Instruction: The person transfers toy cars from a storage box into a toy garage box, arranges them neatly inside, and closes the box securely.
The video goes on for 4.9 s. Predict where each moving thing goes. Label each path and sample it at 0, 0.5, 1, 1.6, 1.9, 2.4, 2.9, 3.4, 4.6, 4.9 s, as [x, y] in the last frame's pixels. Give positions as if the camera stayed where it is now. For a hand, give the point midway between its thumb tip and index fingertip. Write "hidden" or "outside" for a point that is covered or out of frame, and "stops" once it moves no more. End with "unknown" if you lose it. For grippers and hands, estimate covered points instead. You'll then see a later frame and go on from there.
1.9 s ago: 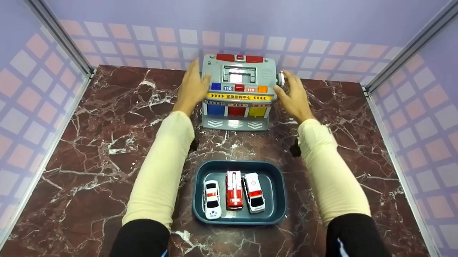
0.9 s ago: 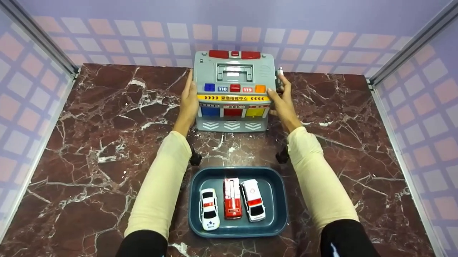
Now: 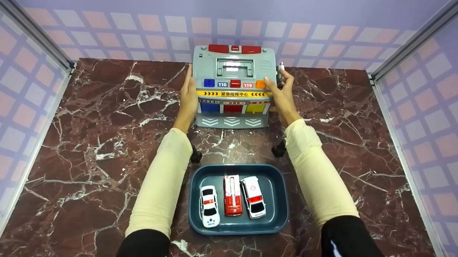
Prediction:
right hand: [270, 72] [270, 72] [269, 73] [269, 73] [272, 72] [287, 101] [277, 144] [262, 171] [250, 186] [250, 187]

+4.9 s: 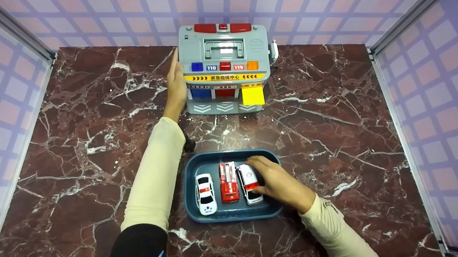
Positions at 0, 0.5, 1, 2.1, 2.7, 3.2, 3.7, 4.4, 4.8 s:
white toy ambulance: [249, 183] [249, 183] [248, 179] [252, 178] [252, 176] [259, 162] [261, 157] [263, 150] [263, 148]
right hand: [245, 173] [246, 169] [247, 173] [249, 170] [249, 172] [257, 157] [259, 151] [260, 144] [260, 142]

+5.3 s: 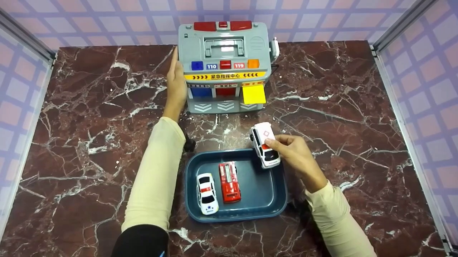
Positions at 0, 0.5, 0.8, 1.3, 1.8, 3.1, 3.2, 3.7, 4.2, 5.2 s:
white toy ambulance: [266, 146] [267, 143] [267, 142] [267, 139] [267, 135] [265, 129] [265, 129] [264, 126] [263, 125] [261, 121]
right hand: [263, 139] [264, 137] [265, 135] [266, 132] [265, 130] [263, 124] [263, 124] [262, 121] [261, 119] [258, 116]

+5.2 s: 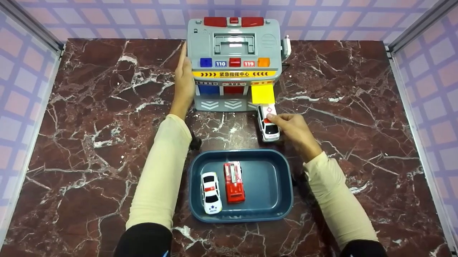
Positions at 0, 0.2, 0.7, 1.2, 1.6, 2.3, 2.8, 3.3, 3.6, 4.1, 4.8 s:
white toy ambulance: [268, 121] [268, 121] [267, 119] [265, 117] [265, 116] [264, 115] [263, 115] [262, 114] stops
right hand: [265, 116] [265, 114] [264, 112] [261, 109] [261, 107] [260, 104] [259, 103] [260, 102] stops

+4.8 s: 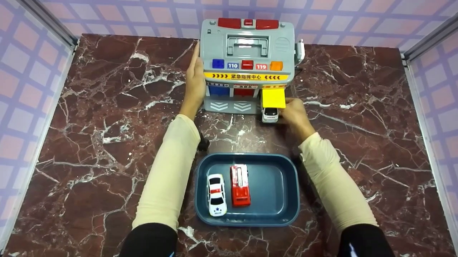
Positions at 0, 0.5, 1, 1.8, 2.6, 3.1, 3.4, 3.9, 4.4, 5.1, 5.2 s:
right hand: [271, 102] [273, 101] [272, 102] [273, 101] [273, 99] [274, 99] [274, 97] [275, 96] [276, 95] [284, 93] [289, 90]

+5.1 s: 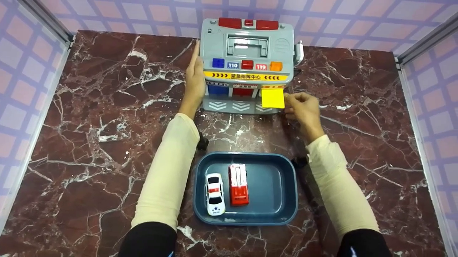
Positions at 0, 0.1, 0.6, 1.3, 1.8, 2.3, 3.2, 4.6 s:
yellow toy garage door: [273, 98] [273, 98] [272, 98] [270, 100] [269, 100] [268, 98] [265, 95] [264, 94]
right hand: [283, 94] [288, 91] [280, 82] [269, 80] [267, 79] [267, 79] [270, 75] [271, 75]

